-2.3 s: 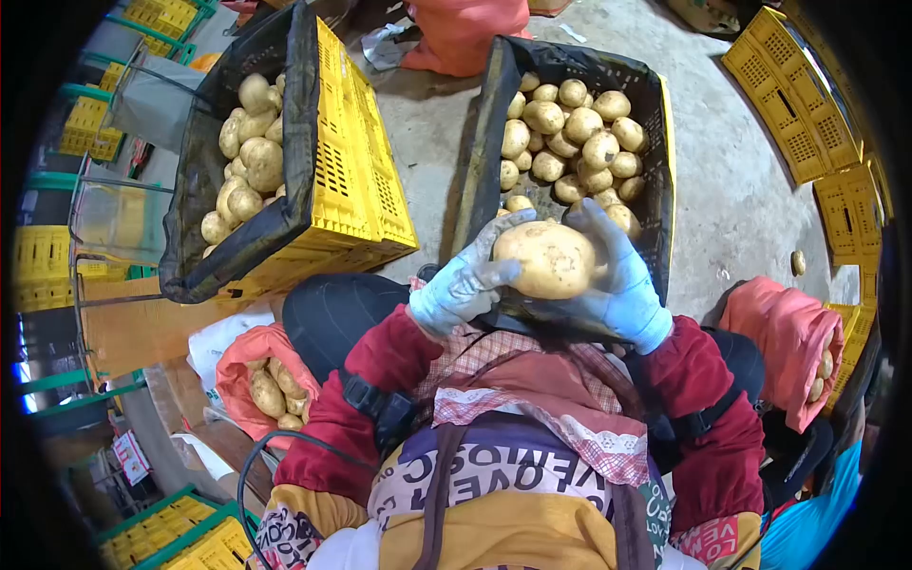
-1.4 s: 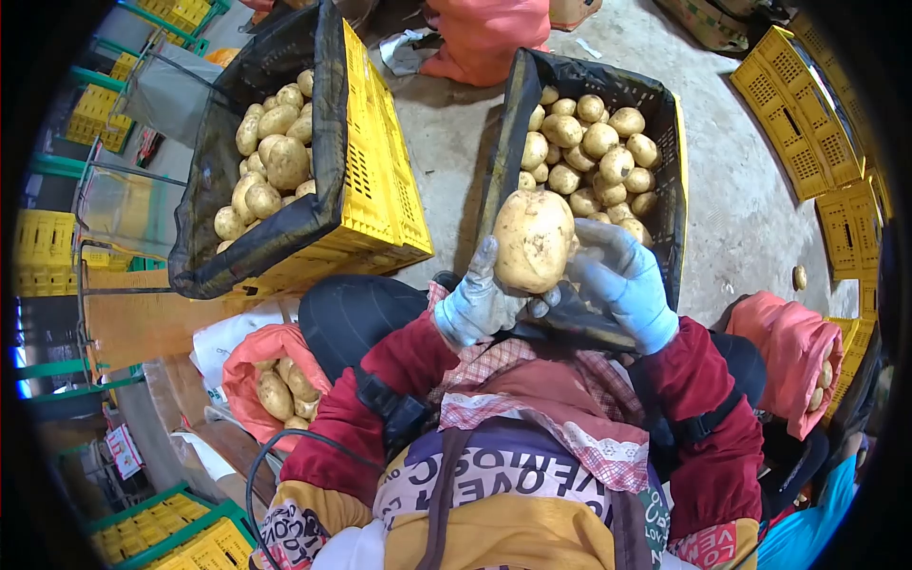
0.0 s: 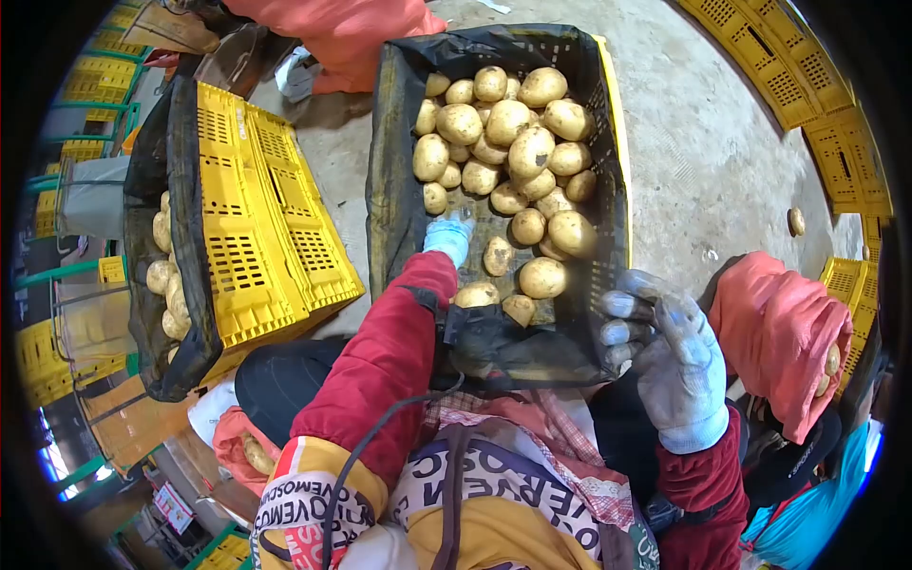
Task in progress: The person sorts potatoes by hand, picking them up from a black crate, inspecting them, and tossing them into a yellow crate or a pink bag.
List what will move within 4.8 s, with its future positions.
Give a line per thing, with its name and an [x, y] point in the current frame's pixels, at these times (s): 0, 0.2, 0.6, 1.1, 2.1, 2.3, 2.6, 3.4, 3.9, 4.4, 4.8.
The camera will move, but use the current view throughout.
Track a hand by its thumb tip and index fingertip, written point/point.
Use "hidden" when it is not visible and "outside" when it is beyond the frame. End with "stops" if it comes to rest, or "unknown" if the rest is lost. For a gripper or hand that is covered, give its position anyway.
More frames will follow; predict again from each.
small pale potato: [472, 231] [496, 214] [487, 339] [358, 453] hidden hidden hidden hidden hidden hidden hidden
speckled yellow potato: [432, 266] [432, 266] [432, 266] [432, 266] [432, 266] [432, 266] [440, 265] [483, 262] [421, 379] [415, 389] [425, 380]
left hand: [465, 233]/[470, 220] [478, 198]/[496, 204] [481, 325]/[515, 246] [399, 442]/[395, 337] [49, 235]/[49, 232] [154, 178]/[167, 151] [442, 256]/[450, 232] [473, 269]/[490, 232] [430, 418]/[403, 331] [422, 429]/[411, 336] [435, 427]/[419, 327]
right hand: [671, 298]/[634, 278] [637, 297]/[602, 276] [563, 307]/[532, 290] [446, 400]/[422, 380] [416, 370]/[419, 335] [443, 349]/[430, 323] [565, 334]/[552, 285] [578, 311]/[560, 285] [469, 372]/[455, 349] [460, 395]/[447, 366] [449, 413]/[449, 335]

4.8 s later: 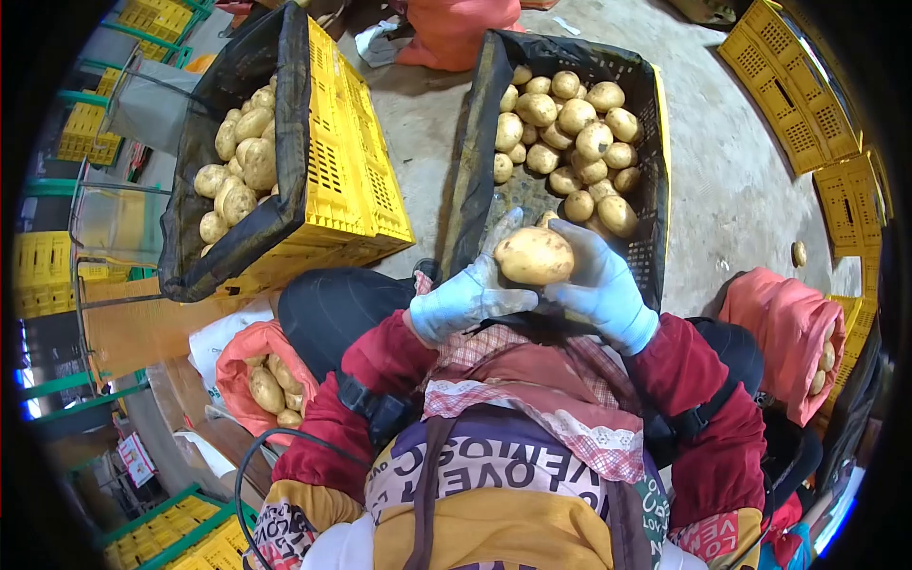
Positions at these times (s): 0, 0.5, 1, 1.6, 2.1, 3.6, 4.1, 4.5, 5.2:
speckled yellow potato: [534, 256] [506, 260] [219, 385] [258, 352] hidden hidden hidden hidden hidden
small blemished potato: [549, 219] [549, 219] [549, 219] [549, 219] hidden [203, 266] [224, 398] [50, 378] hidden
left hand: [537, 302]/[529, 218] [512, 307]/[506, 214] [242, 387]/[213, 364] [466, 220]/[469, 188] [546, 234]/[557, 218] [187, 298]/[206, 264] [210, 404]/[217, 385] [47, 363]/[50, 348] [303, 345]/[298, 346]
right hand: [551, 290]/[551, 231] [538, 288]/[543, 227] [554, 265]/[547, 228] [699, 205]/[679, 167] [747, 220]/[721, 201] [519, 258]/[510, 230] [553, 253]/[542, 233] [520, 269]/[514, 243] [567, 263]/[555, 237]

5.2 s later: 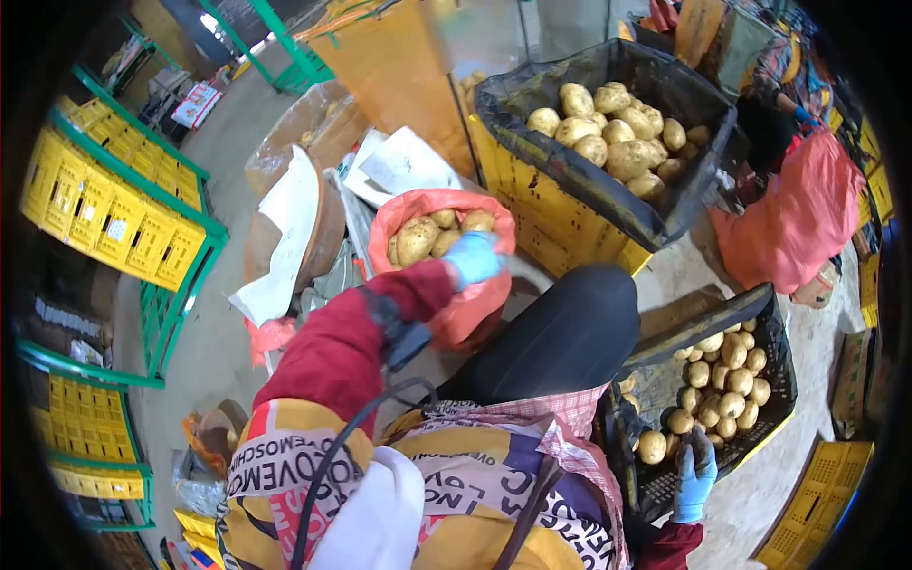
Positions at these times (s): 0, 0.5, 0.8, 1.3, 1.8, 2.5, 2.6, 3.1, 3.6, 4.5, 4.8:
small brownish potato: [628, 382] [628, 382] [628, 382] [628, 382] [628, 382] [653, 385] [657, 385] [723, 452] [719, 435] [626, 275] outside
small pink bag of potatoes: [442, 264] [442, 264] [452, 266] [451, 244] stops
left hand: [501, 271]/[494, 264] [465, 248]/[475, 229] [478, 220]/[493, 202] [448, 272]/[452, 248] [515, 280]/[515, 261] [624, 386]/[638, 381] [647, 394]/[664, 376] [693, 475]/[748, 420] [691, 455]/[707, 433] [629, 274]/[650, 267] outside
right hand: [688, 449]/[696, 431] [698, 450]/[707, 432] [694, 451]/[705, 432] [707, 447]/[718, 427] [752, 481]/[759, 462] [743, 516]/[750, 502] [744, 509]/[751, 495] [733, 465]/[725, 443] [696, 460]/[732, 435] [695, 427]/[700, 414] [690, 423]/[697, 413]

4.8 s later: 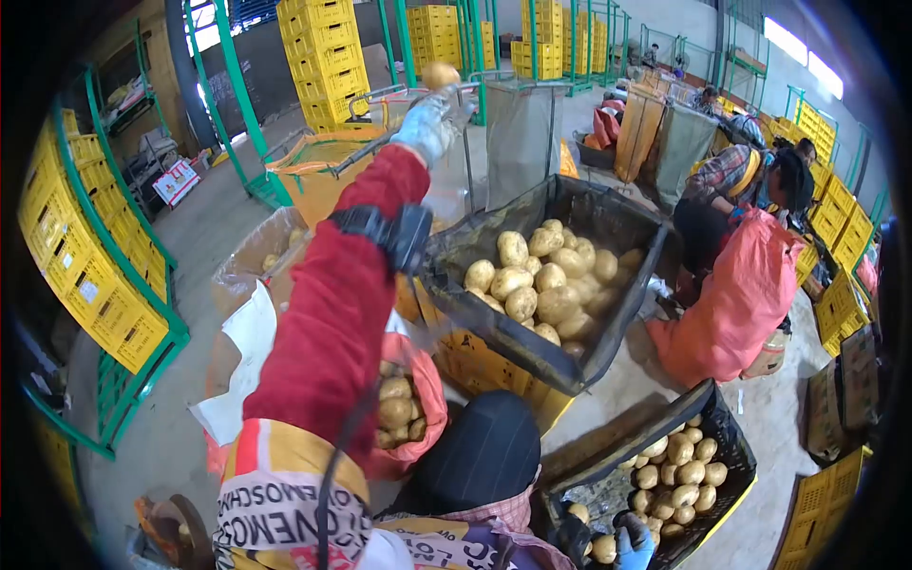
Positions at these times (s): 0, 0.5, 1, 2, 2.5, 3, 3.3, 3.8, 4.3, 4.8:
dirt-spotted oval potato: [577, 513] [577, 513] [570, 522] [601, 516] [654, 532] [652, 532] [640, 524] [596, 260] [614, 276] [632, 291]
left hand: [464, 94]/[466, 98] [652, 475]/[657, 467] [571, 529]/[573, 507] [603, 526]/[609, 514] [645, 544]/[676, 512] [627, 541]/[667, 495] [626, 544]/[652, 510] [612, 286]/[618, 287] [605, 262]/[607, 243] [553, 268]/[540, 237]
right hand: [621, 530]/[629, 520] [710, 537]/[715, 524] outside [677, 561]/[680, 550] [680, 544]/[671, 528] [649, 557]/[667, 521] [620, 549]/[667, 514] [662, 550]/[680, 530] [666, 555]/[677, 537] [654, 538]/[662, 525]

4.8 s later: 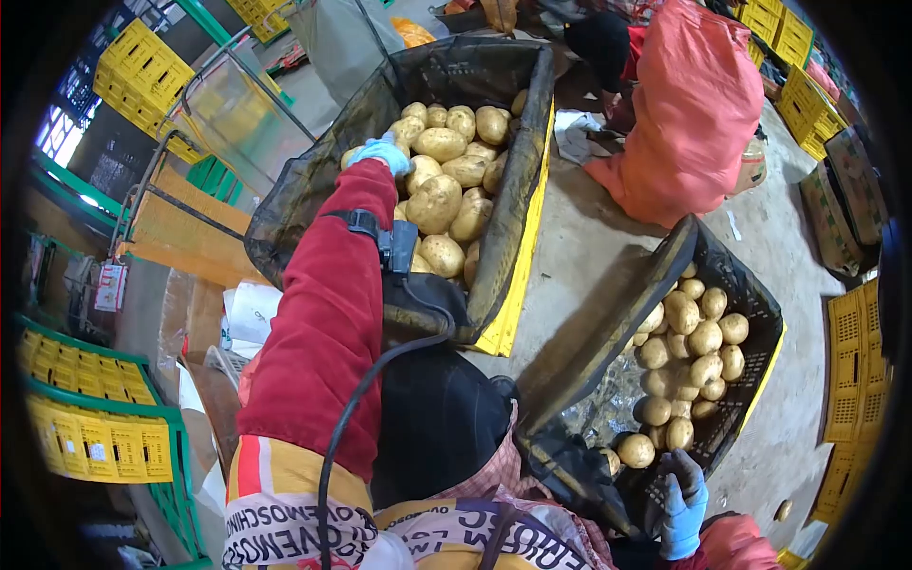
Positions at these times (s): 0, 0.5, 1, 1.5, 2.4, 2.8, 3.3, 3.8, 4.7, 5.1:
dirt-spotted oval potato: [487, 159] [530, 169] [669, 500] [672, 503] hidden hidden hidden hidden hidden hidden
large round potato: [636, 450] [636, 450] hidden hidden [640, 451] [641, 461] [694, 478] [627, 497] [634, 481] [625, 490]
left hand: [412, 164]/[384, 136] [493, 121]/[560, 162] [680, 470]/[678, 474] [679, 500]/[686, 487] [638, 457]/[644, 420] [638, 478]/[645, 442] [691, 496]/[707, 451] [594, 539]/[648, 463] [614, 518]/[639, 450] [611, 528]/[642, 450]
right hand: [669, 478]/[679, 453] [655, 480]/[667, 448] [683, 518]/[688, 480] [690, 513]/[691, 482] [769, 539]/[764, 510] [766, 530]/[756, 508] [729, 498]/[718, 479] [673, 509]/[636, 483] [633, 531]/[673, 477] [643, 513]/[662, 469]

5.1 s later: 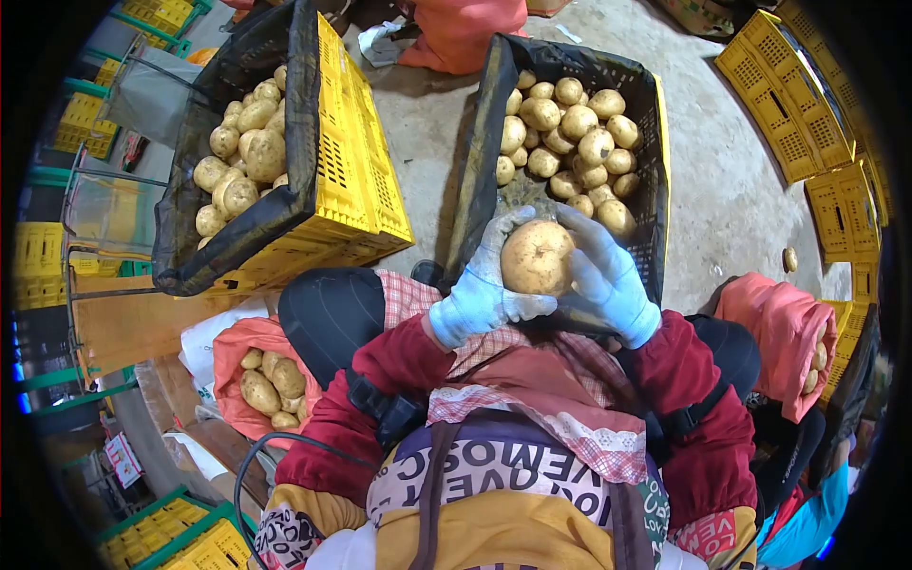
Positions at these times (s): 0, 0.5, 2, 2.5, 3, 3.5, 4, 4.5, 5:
large round potato: [540, 259] [535, 274] [202, 182] hidden hidden hidden hidden hidden hidden
tan oval potato: [579, 207] [579, 207] [579, 207] [579, 207] [577, 208] [617, 185] [567, 247] [545, 231] hidden
left hand: [550, 303]/[524, 210] [541, 316]/[531, 231] [169, 193]/[177, 162] [535, 165]/[530, 145] [580, 222]/[586, 200] [613, 210]/[605, 150] [559, 289]/[552, 191] [550, 286]/[527, 186] [455, 117]/[456, 89]
right hand: [565, 264]/[562, 217] [543, 266]/[552, 239] [583, 259]/[568, 244] [763, 214]/[728, 187] [771, 227]/[739, 209] [672, 220]/[646, 213] [617, 236]/[569, 233] [574, 267]/[577, 203] [730, 214]/[711, 181]

